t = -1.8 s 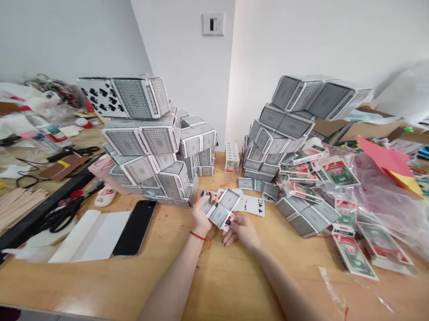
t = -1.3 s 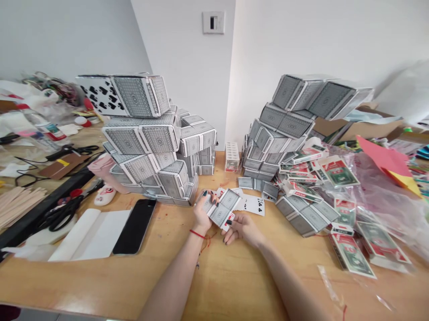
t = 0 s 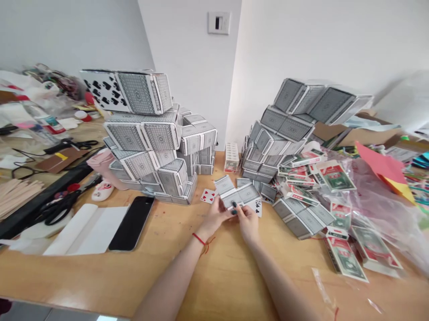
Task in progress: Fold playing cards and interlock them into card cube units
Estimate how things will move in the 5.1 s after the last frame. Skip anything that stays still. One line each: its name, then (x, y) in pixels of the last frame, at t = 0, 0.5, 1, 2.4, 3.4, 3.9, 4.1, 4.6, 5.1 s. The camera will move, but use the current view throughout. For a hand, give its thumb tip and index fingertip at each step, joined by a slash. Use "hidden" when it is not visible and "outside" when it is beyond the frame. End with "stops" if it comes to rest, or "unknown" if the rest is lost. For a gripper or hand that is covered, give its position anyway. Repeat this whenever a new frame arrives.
interlocked grey-backed card unit: (236, 193) (242, 197) (238, 196) (216, 183) (210, 189) (213, 189) (214, 189) (211, 189) (209, 193)
red hearts playing card: (208, 196) (208, 196) (208, 196) hidden (242, 201) (240, 204) (237, 204) (233, 208) (231, 210)
left hand: (233, 210)/(230, 195) (234, 208)/(233, 207) (229, 205)/(227, 212) (207, 193)/(208, 192) (211, 196)/(208, 188) (213, 197)/(209, 188) (214, 198)/(211, 190) (212, 199)/(213, 191) (210, 200)/(209, 201)
right hand: (234, 204)/(235, 213) (238, 206)/(237, 207) (237, 205)/(233, 214) (220, 211)/(216, 204) (245, 205)/(244, 211) (244, 208)/(243, 211) (242, 208)/(241, 212) (235, 210)/(234, 214) (233, 213)/(233, 216)

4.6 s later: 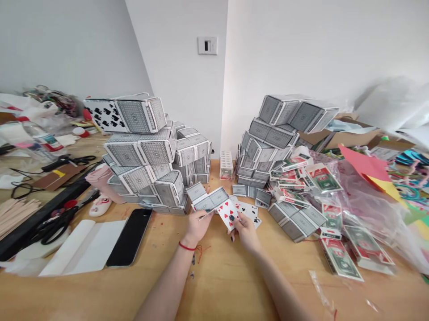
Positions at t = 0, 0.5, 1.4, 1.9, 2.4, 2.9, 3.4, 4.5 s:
interlocked grey-backed card unit: (207, 198) (205, 201) (215, 208) (219, 210) (225, 229) (225, 235) stops
red hearts playing card: (229, 215) (227, 217) (230, 220) (239, 216) (239, 213) (237, 215) (235, 218) (232, 218)
left hand: (208, 208)/(209, 200) (207, 208)/(206, 210) (218, 222)/(211, 230) (215, 222)/(222, 209) (223, 217)/(230, 209) (223, 219)/(228, 216) (226, 222)/(230, 218) (228, 221)/(225, 223)
right hand: (231, 217)/(231, 221) (230, 220)/(230, 223) (232, 219)/(232, 224) (240, 212)/(241, 215) (242, 210)/(239, 212) (242, 212)/(239, 217) (238, 213)/(240, 221) (236, 214)/(243, 225)

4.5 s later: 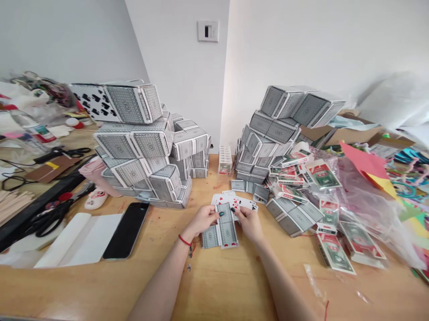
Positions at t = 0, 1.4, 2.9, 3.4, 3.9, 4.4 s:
left hand: (225, 216)/(223, 218) (225, 214)/(219, 219) (229, 222)/(226, 218) (230, 221)/(230, 215) (220, 209)/(215, 202) (215, 209)/(216, 199)
right hand: (233, 210)/(240, 220) (233, 212)/(237, 222) (232, 211)/(232, 217) (231, 210)/(230, 220) (236, 206)/(236, 203) (234, 208)/(237, 196)

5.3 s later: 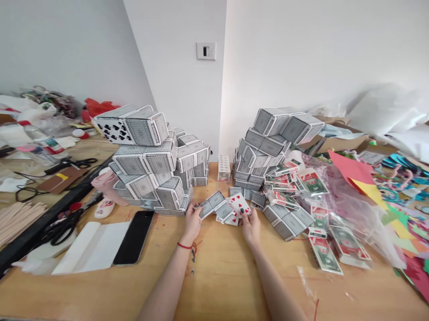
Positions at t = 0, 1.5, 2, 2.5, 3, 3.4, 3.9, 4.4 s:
red hearts playing card: (239, 205) (241, 207) (221, 216) stops
left hand: (202, 207)/(199, 207) (201, 206)/(202, 198) stops
right hand: (243, 212)/(244, 215) (245, 211)/(247, 211) (225, 219)/(226, 217) (226, 221)/(227, 219) (223, 221)/(224, 222) stops

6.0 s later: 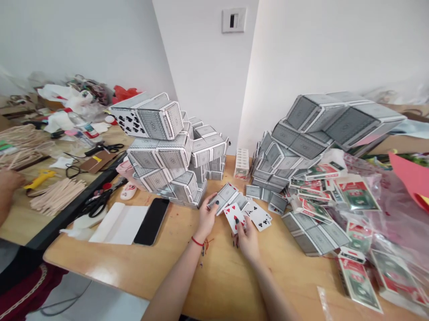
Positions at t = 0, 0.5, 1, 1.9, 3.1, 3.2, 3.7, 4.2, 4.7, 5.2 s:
interlocked grey-backed card unit: (226, 198) (227, 198) (228, 199) (229, 200) stops
red hearts playing card: (235, 217) (235, 217) (231, 223) (234, 222) (226, 221) stops
right hand: (237, 221)/(237, 221) (238, 221)/(237, 221) (230, 227)/(230, 233) (233, 222)/(232, 225) (225, 222)/(225, 232) (225, 222)/(224, 232) (232, 220)/(225, 225) (231, 220)/(227, 236) (229, 217)/(222, 231) (227, 219)/(223, 232)

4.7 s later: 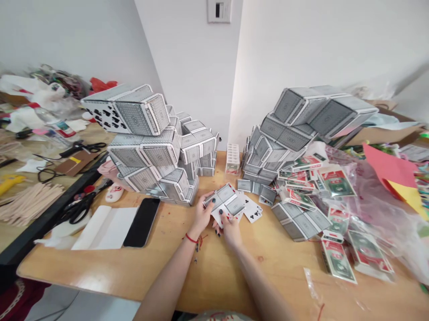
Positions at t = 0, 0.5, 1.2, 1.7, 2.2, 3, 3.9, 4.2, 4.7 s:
right hand: (221, 212)/(215, 226) (220, 214)/(216, 227) (218, 212)/(217, 225) (217, 211)/(213, 224) (214, 217)/(213, 221) (219, 208)/(219, 218) (227, 206)/(229, 199) (227, 206)/(230, 203) (226, 207)/(227, 203)

